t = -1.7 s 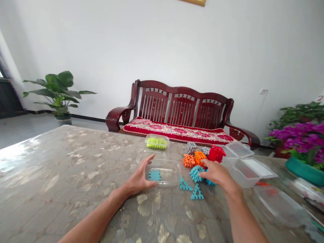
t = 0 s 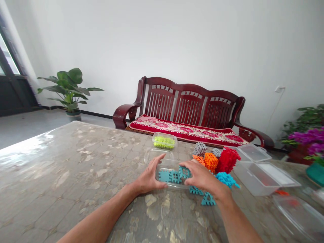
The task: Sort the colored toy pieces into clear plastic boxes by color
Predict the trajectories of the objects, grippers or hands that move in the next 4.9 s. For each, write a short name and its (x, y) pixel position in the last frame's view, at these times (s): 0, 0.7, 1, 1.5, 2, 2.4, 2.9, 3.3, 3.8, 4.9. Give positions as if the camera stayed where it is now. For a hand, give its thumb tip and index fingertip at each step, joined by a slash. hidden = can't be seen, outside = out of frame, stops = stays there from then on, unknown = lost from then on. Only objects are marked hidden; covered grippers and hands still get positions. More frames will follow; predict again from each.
clear plastic box: (171, 175) (171, 175) (171, 175) (171, 175) (171, 175) (173, 176) (171, 168) stops
clear plastic lid: (156, 157) (156, 157) (156, 157) (156, 157) (156, 157) (150, 159) (139, 157) stops
bunch of teal toy pieces: (183, 173) (176, 178) (176, 178) (176, 178) hidden hidden hidden hidden hidden hidden
bunch of teal toy pieces: hidden (206, 177) (205, 176) (179, 168) (168, 173) (168, 173) (168, 173) (168, 173) (168, 173) hidden
bunch of teal toy pieces: hidden hidden hidden hidden hidden (210, 178) (210, 178) (210, 178) (206, 176) (167, 168)
left hand: (168, 186)/(165, 155) (166, 184)/(164, 155) (166, 184)/(164, 156) (168, 186)/(164, 155) (169, 192)/(164, 155) (155, 164)/(160, 161) (141, 164)/(145, 161) (167, 175)/(162, 150) (164, 174)/(160, 151) (162, 176)/(160, 152)
right hand: (187, 181)/(179, 165) (216, 177)/(213, 172) (213, 179)/(209, 174) (183, 173)/(178, 164) (181, 166)/(177, 160) (186, 166)/(182, 164) (184, 159)/(180, 157) (208, 166)/(208, 165) (215, 179)/(211, 174) (204, 174)/(209, 172)

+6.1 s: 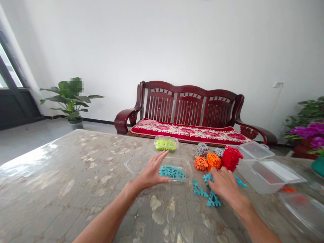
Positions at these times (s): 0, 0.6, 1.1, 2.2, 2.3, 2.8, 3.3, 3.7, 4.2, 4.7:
bunch of teal square pieces: (208, 178) (190, 165) (181, 169) (181, 169) (181, 169) (181, 169) (181, 169) (181, 169) (181, 169) hidden
bunch of teal square pieces: hidden hidden (208, 180) (206, 177) (207, 174) (169, 169) stops
bunch of teal square pieces: hidden hidden hidden hidden hidden (208, 178) (208, 178) (205, 177) (200, 165) (181, 171)
left hand: (172, 182)/(168, 152) (169, 182)/(172, 156) (168, 180)/(172, 157) (173, 183)/(172, 155) (172, 182)/(172, 154) (170, 182)/(167, 149) (170, 180)/(168, 150) stops
right hand: (210, 179)/(213, 176) (190, 170)/(188, 157) (202, 167)/(198, 161) (213, 180)/(210, 174) (211, 176)/(208, 169) (170, 174)/(168, 165) (213, 173)/(210, 171) (212, 178)/(207, 173) (203, 169)/(201, 163) (189, 166)/(184, 162)

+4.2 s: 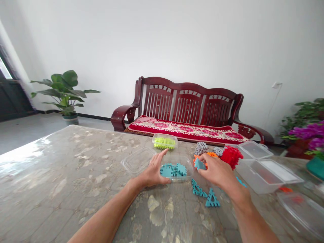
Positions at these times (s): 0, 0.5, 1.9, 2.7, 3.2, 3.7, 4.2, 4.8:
bunch of teal square pieces: (200, 165) (180, 171) (180, 171) (180, 171) (180, 171) hidden hidden hidden
blue triangle piece: hidden hidden (224, 178) (203, 182) stops
bunch of blue square frames: (231, 180) (231, 180) (231, 180) (227, 179) (212, 169) (183, 167) (169, 170) (174, 170)
right hand: (203, 169)/(200, 162) (189, 165)/(184, 161) (235, 179)/(229, 172) (228, 179)/(230, 175) (212, 173)/(210, 160) (186, 172)/(180, 159) (173, 166)/(167, 158) (227, 177)/(229, 174)

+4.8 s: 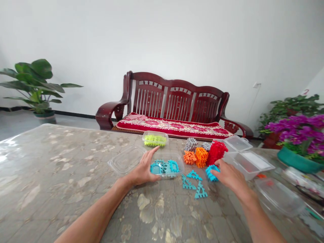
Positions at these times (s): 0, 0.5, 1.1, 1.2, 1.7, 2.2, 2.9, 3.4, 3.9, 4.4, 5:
bunch of blue toy pieces: (212, 173) (212, 171) (168, 163) (167, 162) (157, 164) (160, 164) (160, 164) (160, 164) (160, 164) (160, 164) hidden
bunch of blue square pieces: hidden hidden (214, 174) (214, 174) (214, 174) (214, 174) (212, 171) (171, 159) (173, 159) (173, 166) (173, 166)
right hand: (214, 170)/(216, 167) (213, 171)/(213, 166) (175, 165)/(169, 154) (172, 165)/(167, 154) (163, 165)/(159, 165) (193, 160)/(190, 162) (210, 173)/(212, 166) (172, 164)/(169, 151) (175, 163)/(173, 152) (179, 166)/(173, 167) (210, 176)/(212, 171)

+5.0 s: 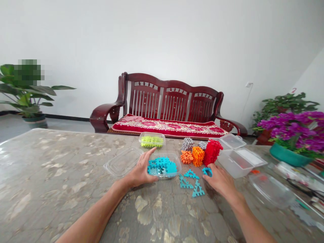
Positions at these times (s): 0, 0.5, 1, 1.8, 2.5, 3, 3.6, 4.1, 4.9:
blue square frame piece: (207, 172) (204, 168) (170, 160) stops
teal triangle piece: (184, 182) (184, 182) (184, 182) (184, 182) (177, 185) (183, 184) (168, 165) (163, 168) hidden
right hand: (206, 174)/(209, 169) (202, 171)/(201, 163) (176, 164)/(169, 152) (183, 185)/(180, 184) (183, 188)/(178, 187) (185, 190)/(183, 183) (173, 166)/(165, 153) (181, 160)/(174, 157) (198, 172)/(190, 163)

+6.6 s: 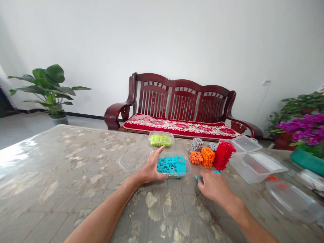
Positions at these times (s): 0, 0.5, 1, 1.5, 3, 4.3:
teal triangle piece: (199, 180) (207, 193) (202, 182) (182, 164) (175, 165) hidden
blue square frame piece: (217, 173) (217, 173) (217, 173) (217, 173) (206, 167) (172, 162)
right hand: (203, 180)/(203, 181) (203, 180)/(205, 178) (212, 187)/(202, 181) (191, 167)/(180, 161) (206, 170)/(208, 158) (180, 162)/(177, 161)

